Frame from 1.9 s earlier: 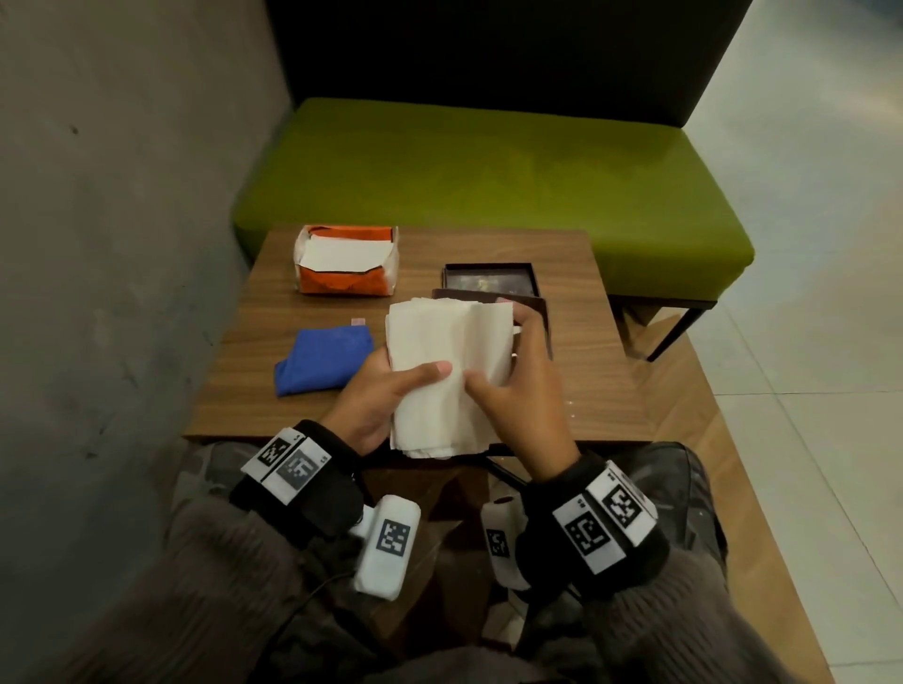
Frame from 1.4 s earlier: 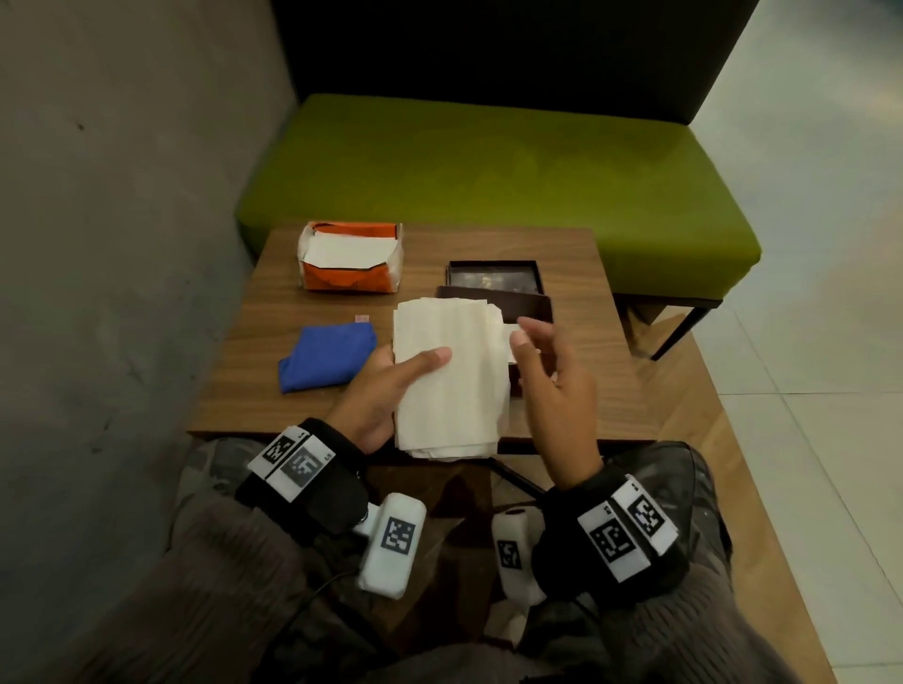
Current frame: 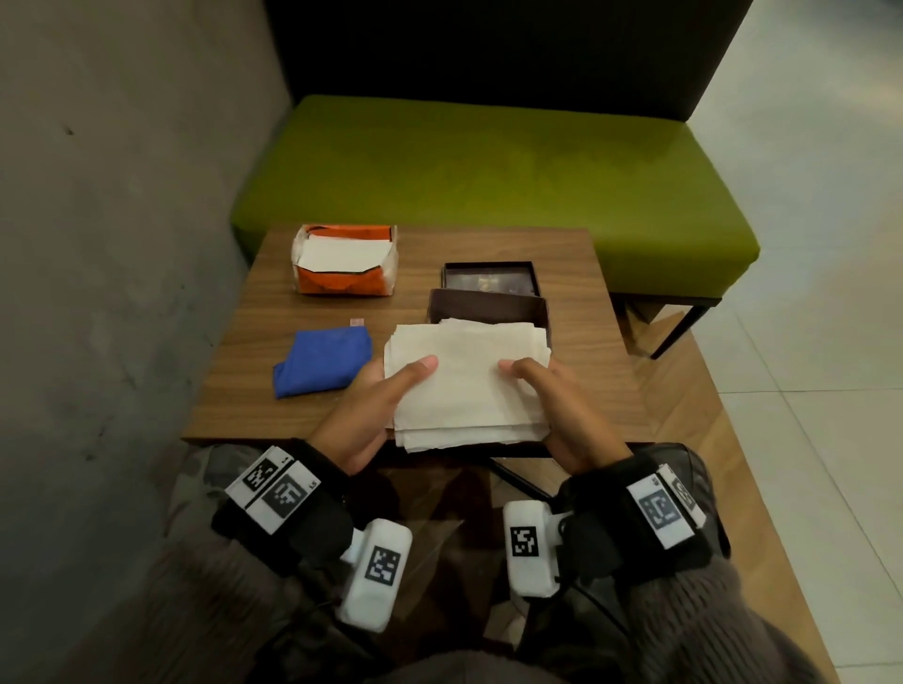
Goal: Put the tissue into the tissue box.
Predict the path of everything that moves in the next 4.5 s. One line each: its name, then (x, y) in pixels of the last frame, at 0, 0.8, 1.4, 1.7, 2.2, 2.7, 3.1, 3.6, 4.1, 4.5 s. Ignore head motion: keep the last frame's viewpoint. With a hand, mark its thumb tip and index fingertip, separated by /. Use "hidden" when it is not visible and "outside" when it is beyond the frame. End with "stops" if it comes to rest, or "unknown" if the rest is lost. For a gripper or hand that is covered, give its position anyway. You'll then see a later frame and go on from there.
stack of white tissues: (467, 384) (463, 369) (490, 317) (489, 329) (487, 343) (487, 343) (477, 339) stops
stack of white tissues: (344, 255) (344, 255) (344, 255) (344, 255) (344, 255) (344, 255) (344, 255) (365, 257) stops
left hand: (434, 358)/(439, 340) (445, 405)/(455, 359) (461, 325)/(473, 313) (464, 343)/(469, 328) (448, 355)/(455, 336) (451, 362)/(449, 354) (353, 249)/(361, 245) (346, 280)/(359, 253) (361, 265)/(351, 251) (350, 259)/(346, 258)
right hand: (497, 361)/(491, 345) (491, 413)/(479, 361) (515, 336)/(503, 315) (515, 355)/(504, 333) (511, 354)/(517, 351) (512, 369)/(519, 365) (455, 388)/(466, 352) (462, 363)/(455, 367) (457, 374)/(456, 382) (457, 382)/(463, 398)

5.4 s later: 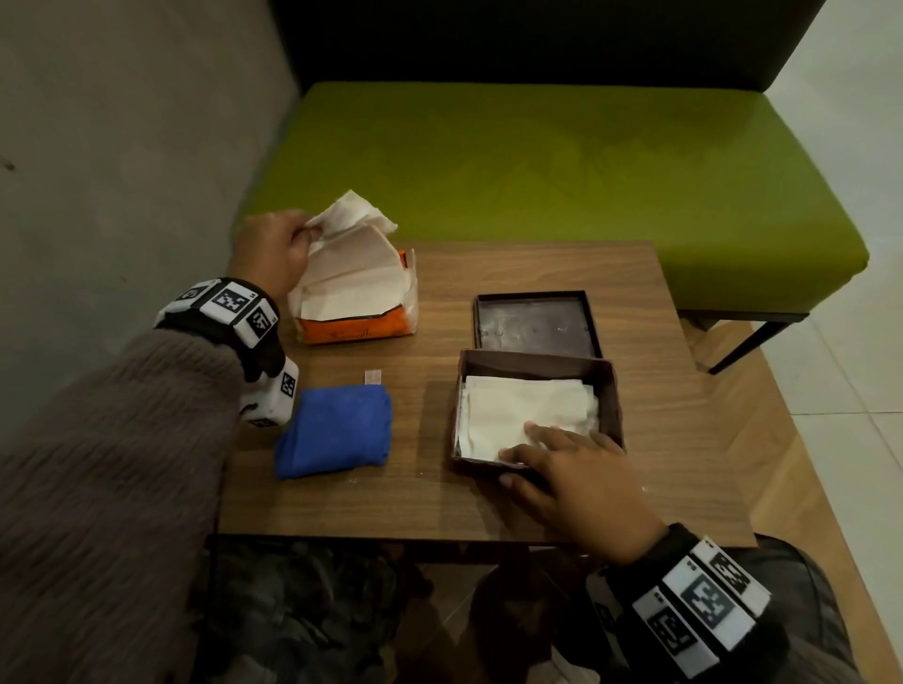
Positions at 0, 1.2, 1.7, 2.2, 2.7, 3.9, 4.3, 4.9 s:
stack of white tissues: (348, 257) (326, 249) (307, 230) (263, 152) (342, 312) (494, 653) (540, 677) outside
left hand: (317, 230)/(313, 242) (261, 234)/(295, 198) (293, 241)/(282, 224) (252, 162)/(263, 143) (363, 273)/(349, 229) (413, 440)/(475, 433) (484, 484)/(498, 441) (525, 524)/(516, 459)
right hand: (500, 481)/(504, 479) (503, 480)/(506, 476) (502, 476)/(499, 462) (506, 483)/(498, 448) (519, 357)/(507, 331) (653, 442)/(626, 417) (570, 497)/(511, 468) (552, 531)/(519, 478)

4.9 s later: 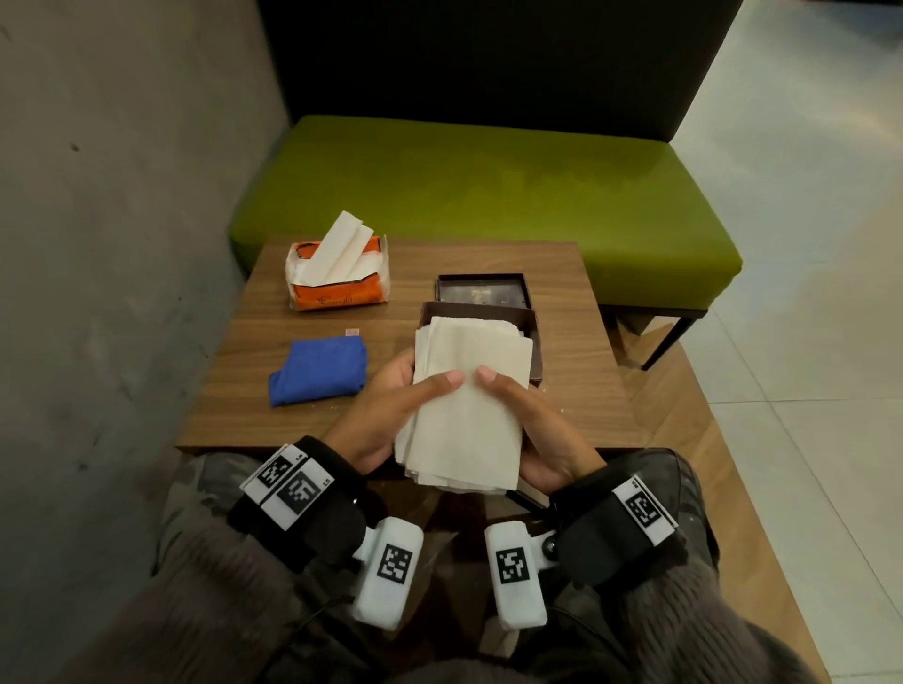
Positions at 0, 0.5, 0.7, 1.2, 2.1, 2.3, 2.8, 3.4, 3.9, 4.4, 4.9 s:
stack of white tissues: (468, 403) (472, 422) (496, 385) (453, 403) (432, 374) (430, 377) (434, 394) (490, 373) (481, 329) (473, 351) (469, 345)
left hand: (459, 371)/(456, 344) (489, 402)/(488, 369) (468, 397)/(460, 373) (425, 356)/(428, 347) (419, 356)/(422, 336) (423, 349)/(427, 334) (429, 345)/(426, 339) (467, 393)/(459, 380) (439, 297)/(439, 305) (449, 334)/(427, 329) (444, 335)/(439, 339)
right hand: (476, 373)/(460, 365) (460, 375)/(454, 370) (508, 347)/(502, 343) (480, 354)/(471, 350) (463, 356)/(478, 338) (449, 363)/(460, 364) (466, 346)/(476, 342) (503, 342)/(501, 330) (529, 316)/(533, 321) (516, 351)/(528, 354) (435, 397)/(452, 354)

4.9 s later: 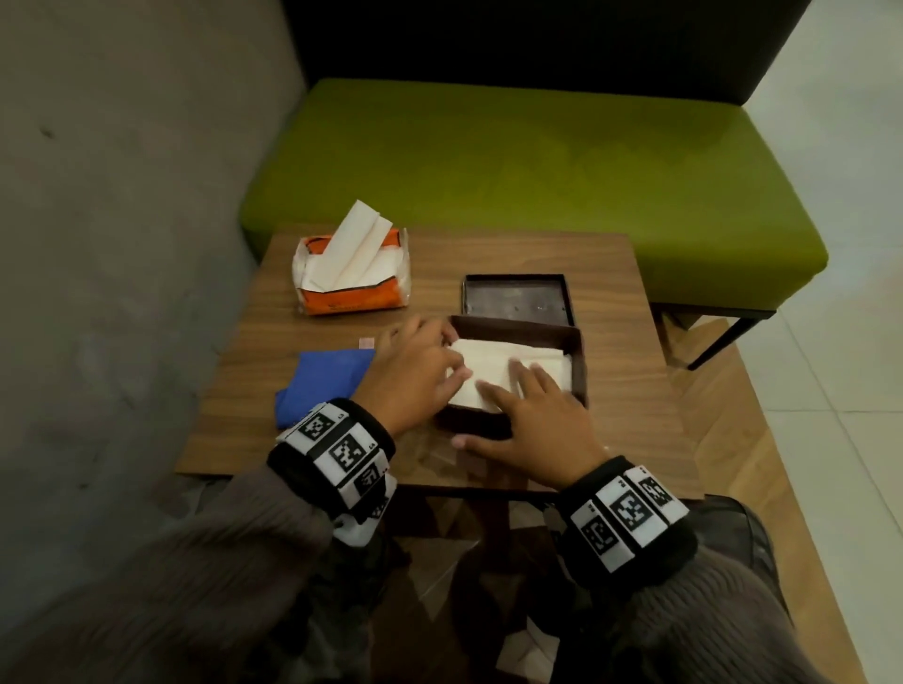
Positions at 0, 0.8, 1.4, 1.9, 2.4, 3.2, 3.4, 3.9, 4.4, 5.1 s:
stack of white tissues: (351, 260) (368, 255) (353, 250) (367, 268) (374, 259) (370, 260) (360, 243) (335, 241) (471, 438) (474, 472)
left hand: (471, 362)/(465, 364) (348, 254)/(336, 239) (325, 247)/(325, 240) (338, 295)/(342, 284) (354, 282)/(353, 280) (355, 273)/(360, 254) (343, 241)/(340, 230) (322, 233)/(329, 210) (460, 418)/(474, 413) (499, 463)/(494, 430)
right hand: (457, 438)/(479, 379) (459, 410)/(479, 419) (459, 413)/(478, 408) (467, 404)/(486, 425) (464, 432)/(483, 422) (466, 435)/(482, 421) (464, 437)/(481, 426) (457, 396)/(473, 366) (458, 434)/(466, 398) (474, 416)/(458, 404)

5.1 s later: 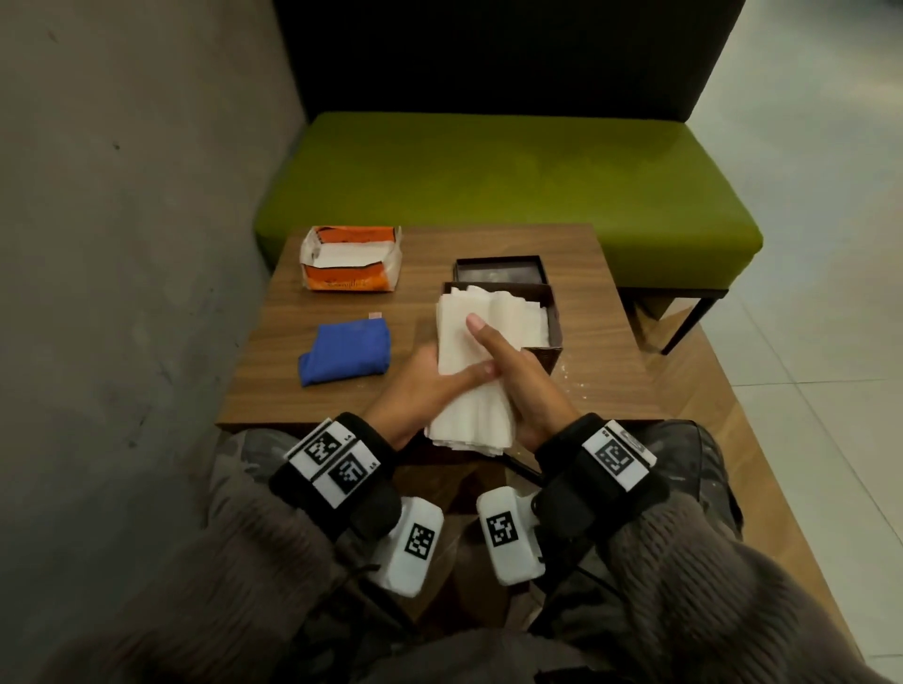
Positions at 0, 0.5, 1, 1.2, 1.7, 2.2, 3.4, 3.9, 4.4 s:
stack of white tissues: (473, 371) (452, 386) (458, 343) (462, 346) (499, 290) (499, 303) (498, 287) stops
stack of white tissues: (351, 254) (351, 254) (351, 254) (351, 254) (351, 254) (351, 254) (365, 264) (371, 262) (373, 216)
left hand: (491, 355)/(486, 335) (472, 373)/(468, 355) (431, 332)/(432, 322) (439, 337)/(439, 324) (451, 284)/(454, 280) (464, 306)/(450, 301) (354, 285)/(356, 269) (360, 266)/(362, 260) (356, 221)/(352, 215)
right hand: (471, 323)/(457, 327) (467, 353)/(479, 326) (483, 333)/(486, 320) (486, 328)/(483, 321) (539, 286)/(534, 276) (538, 320)/(549, 281) (461, 371)/(468, 330) (466, 354)/(466, 329) (468, 358)/(465, 330)

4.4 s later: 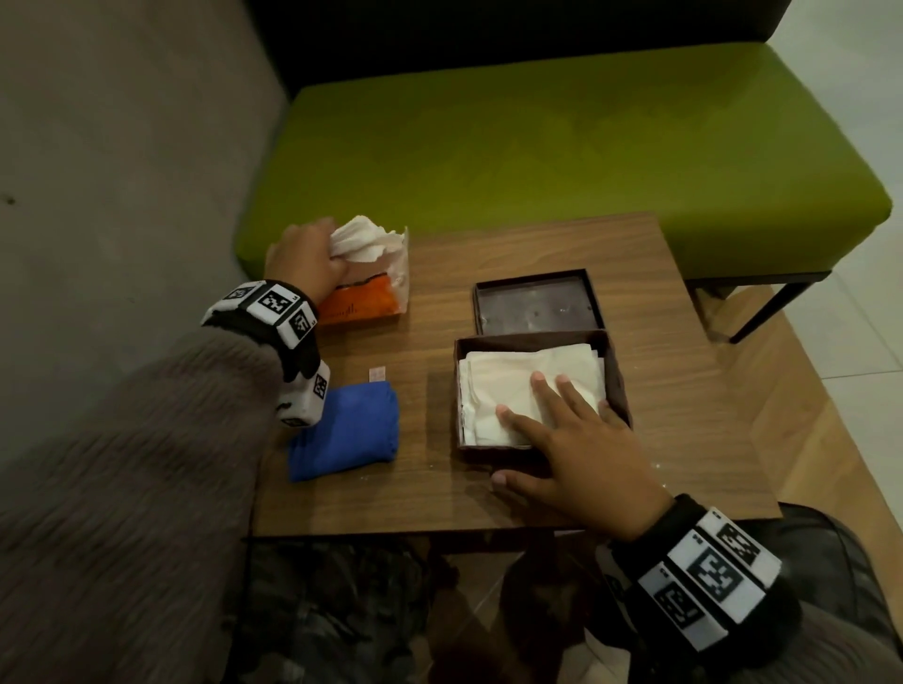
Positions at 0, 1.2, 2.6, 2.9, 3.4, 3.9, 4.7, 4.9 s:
stack of white tissues: (363, 241) (489, 444) (557, 482) (502, 496) (505, 496) (491, 480) (546, 378) (535, 388)
left hand: (339, 254)/(333, 247) (428, 423)/(470, 414) (514, 533)/(512, 473) (448, 483)/(460, 449) (445, 470)/(456, 438) (501, 515)/(488, 447) (493, 384)/(470, 417) (497, 398)/(462, 390)
right hand: (501, 480)/(494, 402) (524, 400)/(479, 404) (552, 449)/(546, 413) (568, 472)/(539, 432) (541, 492)/(536, 448) (521, 512)/(526, 457) (604, 372)/(611, 360) (592, 388)/(603, 376)

